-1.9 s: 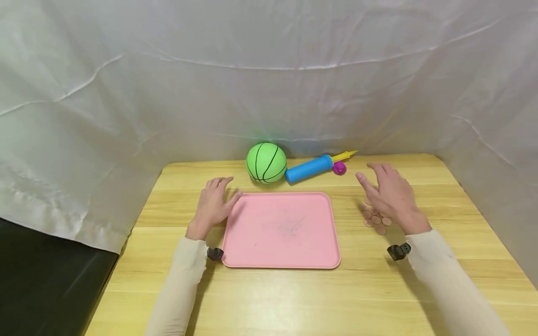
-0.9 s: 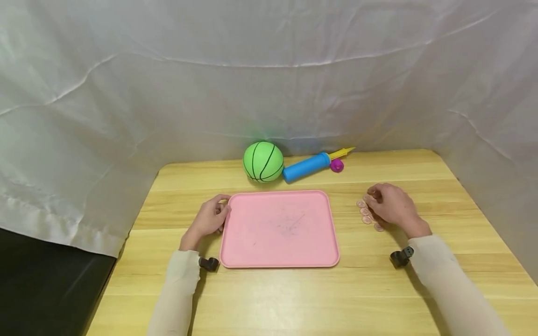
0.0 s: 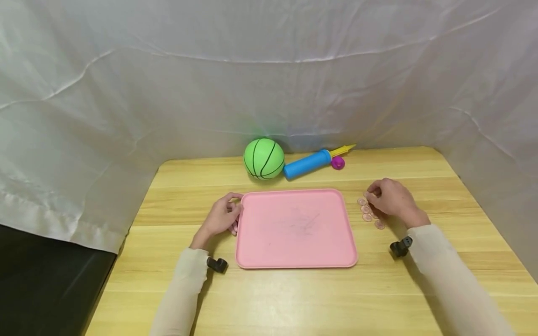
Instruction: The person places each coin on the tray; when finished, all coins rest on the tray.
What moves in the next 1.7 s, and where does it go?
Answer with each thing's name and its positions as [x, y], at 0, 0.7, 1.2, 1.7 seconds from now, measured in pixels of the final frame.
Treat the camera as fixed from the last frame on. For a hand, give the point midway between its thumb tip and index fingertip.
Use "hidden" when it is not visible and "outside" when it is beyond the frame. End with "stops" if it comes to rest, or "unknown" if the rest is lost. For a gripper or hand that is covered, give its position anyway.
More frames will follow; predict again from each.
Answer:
small pinkish coin: hidden hidden [343, 189] [314, 196]
right hand: [368, 194] [368, 193] [345, 187] [316, 194]

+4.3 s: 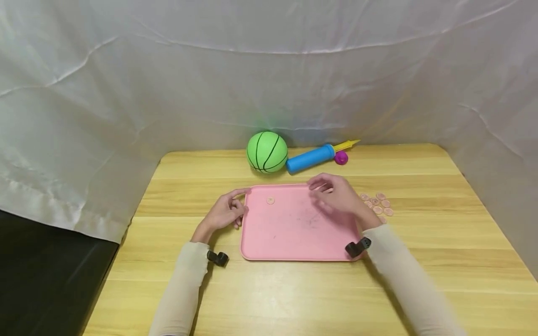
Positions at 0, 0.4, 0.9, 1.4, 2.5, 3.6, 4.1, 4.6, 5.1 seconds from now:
small pinkish coin: [365, 197] [365, 197] [364, 197] [364, 197] [360, 193] [357, 193] [341, 195] [320, 195] [300, 198]
right hand: [312, 189] [347, 183] [364, 185] [364, 195] [359, 194] [356, 191] [342, 191] [323, 192] [304, 195]

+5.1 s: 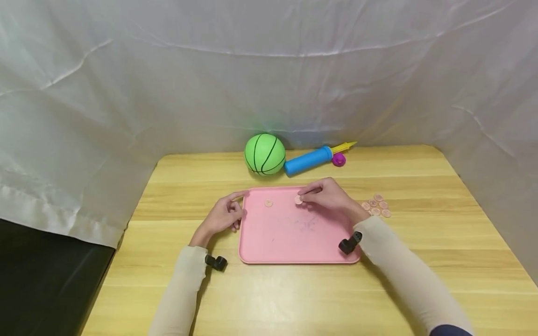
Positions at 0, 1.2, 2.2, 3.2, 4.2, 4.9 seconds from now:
small pinkish coin: [298, 200] [280, 201] stops
right hand: [302, 197] [281, 198] [317, 194] [359, 189] [378, 194] [374, 195]

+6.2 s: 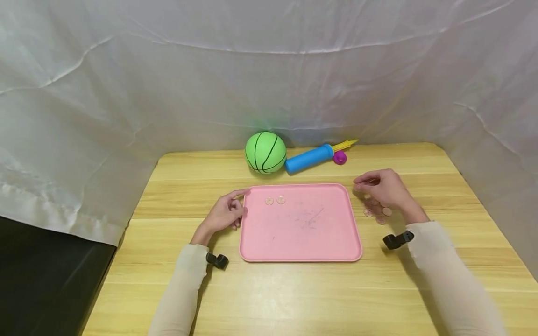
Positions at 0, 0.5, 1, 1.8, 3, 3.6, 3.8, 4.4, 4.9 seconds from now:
small pinkish coin: [356, 189] [341, 190] [327, 194] [304, 196] [291, 200] stops
right hand: [356, 186] [341, 189] [326, 192] [304, 194] [294, 197] [300, 189] [302, 189] [321, 190] [340, 188]

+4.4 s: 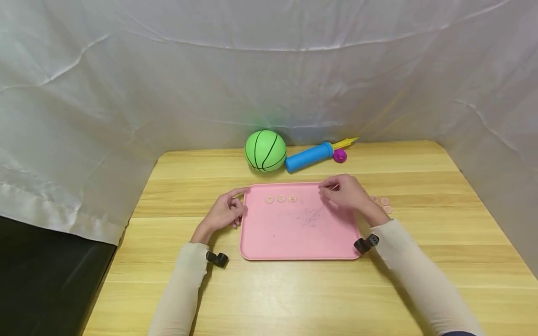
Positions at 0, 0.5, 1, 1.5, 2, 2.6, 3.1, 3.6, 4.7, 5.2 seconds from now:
small pinkish coin: [375, 199] hidden hidden hidden [374, 199] [373, 198] [372, 196] [365, 191] [319, 195] [304, 196]
right hand: [322, 189] [340, 186] [357, 186] [371, 191] [375, 195] [371, 197] [369, 196] [365, 186] [321, 190] [307, 190]

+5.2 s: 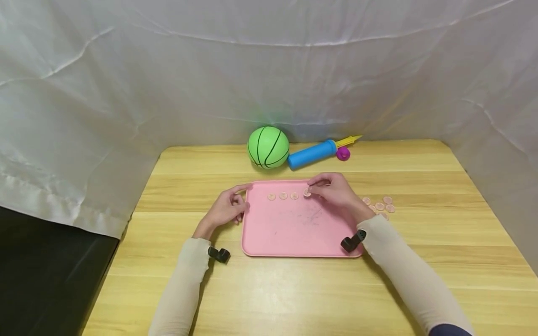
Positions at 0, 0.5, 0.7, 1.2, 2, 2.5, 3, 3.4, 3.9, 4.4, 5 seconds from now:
right hand: [310, 187] [307, 189] [309, 188] [323, 188] [355, 186] [363, 191] [365, 197] [365, 198] [365, 198] [365, 201] [358, 196]

